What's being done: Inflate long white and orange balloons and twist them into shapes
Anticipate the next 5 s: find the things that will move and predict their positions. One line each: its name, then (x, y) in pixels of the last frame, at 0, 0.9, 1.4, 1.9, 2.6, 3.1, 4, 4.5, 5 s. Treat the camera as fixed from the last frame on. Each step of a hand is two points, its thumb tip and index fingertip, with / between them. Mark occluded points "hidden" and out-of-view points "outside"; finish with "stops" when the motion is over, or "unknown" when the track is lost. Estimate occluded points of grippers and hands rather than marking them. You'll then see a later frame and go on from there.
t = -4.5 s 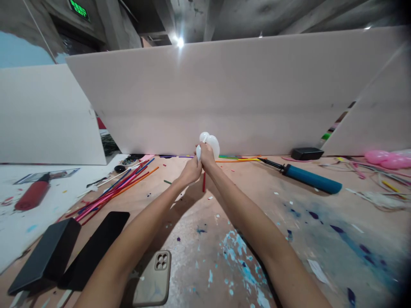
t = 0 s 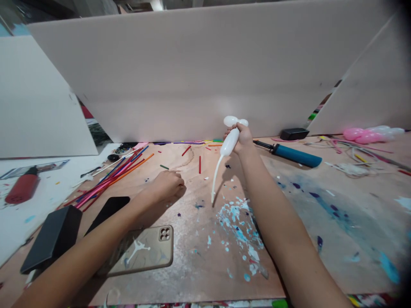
white twisted balloon: (233, 131) (239, 131) (234, 81) (207, 85) (235, 68) (260, 61) (190, 124) (168, 123) (170, 123)
right hand: (235, 123)/(236, 127) (242, 122)/(242, 126) (229, 98)/(227, 107) (194, 126)/(194, 131) (216, 106)/(216, 112) (241, 93)/(239, 103) (187, 134)/(187, 142) (182, 146)/(183, 155) (180, 147)/(179, 156)

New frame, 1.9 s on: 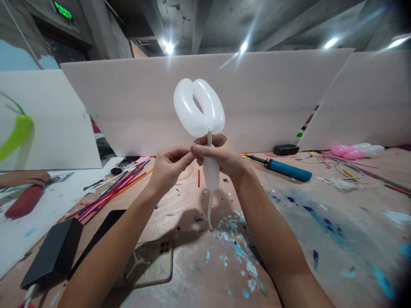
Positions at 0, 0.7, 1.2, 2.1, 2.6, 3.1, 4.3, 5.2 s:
white twisted balloon: (203, 121) (223, 111) (239, 108) (191, 143) (173, 142) (175, 142) (201, 139) (211, 164)
long orange balloon: (137, 179) (137, 179) (137, 179) (137, 179) (137, 179) (137, 179) (137, 179) (143, 169)
left hand: (198, 152)/(198, 156) (192, 159)/(190, 161) (189, 158)/(187, 160) (181, 149)/(181, 144) (178, 152)/(174, 147) (176, 152)/(173, 147) (143, 164)/(142, 156) (144, 166)/(144, 164)
right hand: (194, 147)/(194, 151) (211, 132)/(211, 135) (229, 124)/(229, 129) (188, 151)/(188, 157) (183, 161)/(184, 170) (182, 162)/(180, 170) (207, 131)/(209, 136) unknown

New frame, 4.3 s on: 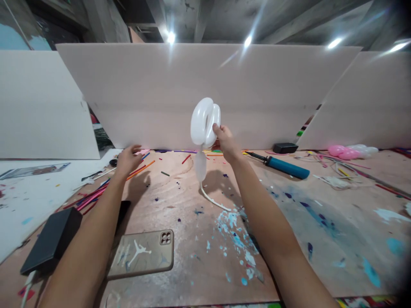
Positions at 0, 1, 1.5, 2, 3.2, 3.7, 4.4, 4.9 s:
white twisted balloon: (204, 133) (214, 158) stops
long orange balloon: (141, 170) (144, 160) (190, 156) (196, 142) (192, 136) (210, 107) (217, 130) (227, 122)
blue and black hand pump: (282, 167) (282, 167) (268, 169) (256, 171) hidden hidden (221, 161) (220, 162)
left hand: (143, 157)/(142, 148) (144, 159)/(144, 156) (183, 156)/(188, 153) (195, 145)/(198, 142) (201, 138)/(198, 127) (193, 129)/(194, 131) (209, 134)/(205, 136) (210, 130)/(209, 138)

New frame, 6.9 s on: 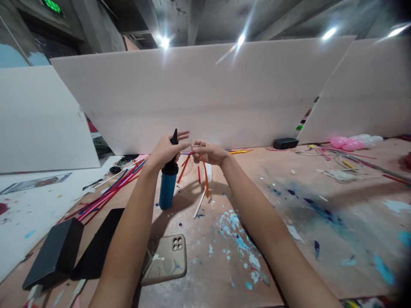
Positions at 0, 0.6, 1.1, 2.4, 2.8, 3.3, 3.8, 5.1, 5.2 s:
long orange balloon: (200, 160) (205, 129) (207, 147) (207, 152) (204, 155) (197, 165) (206, 174) (189, 137) (188, 141)
blue and black hand pump: (169, 176) (170, 179) (169, 179) (174, 181) (175, 180) (181, 179) (195, 182) stops
left hand: (192, 143)/(191, 134) (195, 147)/(193, 151) (192, 143)/(192, 148) (204, 155)/(205, 151) (205, 156)/(206, 152) (210, 147)/(205, 153) (217, 142)/(208, 153) (186, 136)/(191, 134) (185, 136)/(190, 135)
right hand: (190, 151)/(191, 152) (202, 128)/(203, 125) (207, 129)/(206, 125) (199, 132)/(199, 130) (198, 132)/(199, 130) (195, 129)/(197, 128) (199, 127)/(197, 125) (189, 131)/(190, 125) (189, 130)/(190, 125)

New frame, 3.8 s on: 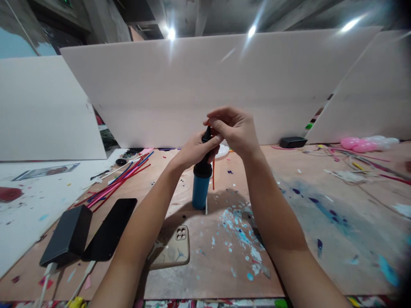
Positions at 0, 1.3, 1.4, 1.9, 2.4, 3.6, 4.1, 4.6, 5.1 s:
long orange balloon: (214, 167) (199, 129) (197, 133) (199, 125) (201, 126) (199, 129) (192, 128) (198, 122) (198, 124)
left hand: (227, 135)/(216, 147) (195, 129)/(200, 127) (194, 129)/(199, 127) (191, 133)/(193, 130) (198, 135)/(194, 131) (201, 136)/(200, 131) (196, 115)/(193, 114) (198, 136)/(193, 130) (194, 139)/(199, 132)
right hand: (208, 120)/(207, 117) (199, 123)/(200, 118) (199, 123)/(200, 118) (204, 130)/(204, 121) (209, 134)/(204, 127) (208, 137)/(207, 133) (208, 140)/(204, 136) (208, 139)/(206, 137) (204, 137)/(202, 133)

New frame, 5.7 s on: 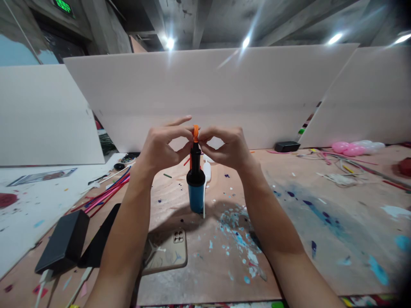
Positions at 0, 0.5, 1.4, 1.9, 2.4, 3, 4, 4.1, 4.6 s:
long orange balloon: (196, 133) (198, 134) (199, 136) (202, 139) (205, 146) (173, 132) (162, 143) (169, 142) (176, 134)
blue and black hand pump: (196, 181) (196, 181) (196, 181) (196, 181) (199, 176) (190, 181) (194, 208) (199, 200) (191, 188)
left hand: (191, 143)/(195, 142) (190, 145)/(198, 144) (195, 147)/(202, 147) (197, 152)/(202, 153) (201, 134)/(207, 144) (174, 130)/(179, 131) (167, 141)/(166, 143) (171, 142)/(170, 144) (177, 142)/(176, 144)
right hand: (203, 143)/(197, 143) (205, 145)/(197, 146) (205, 150)/(201, 152) (209, 151)/(210, 157) (206, 142)/(205, 141) (179, 154)/(183, 137) (187, 182)/(183, 199) (188, 179)/(187, 194) (187, 170)/(183, 182)

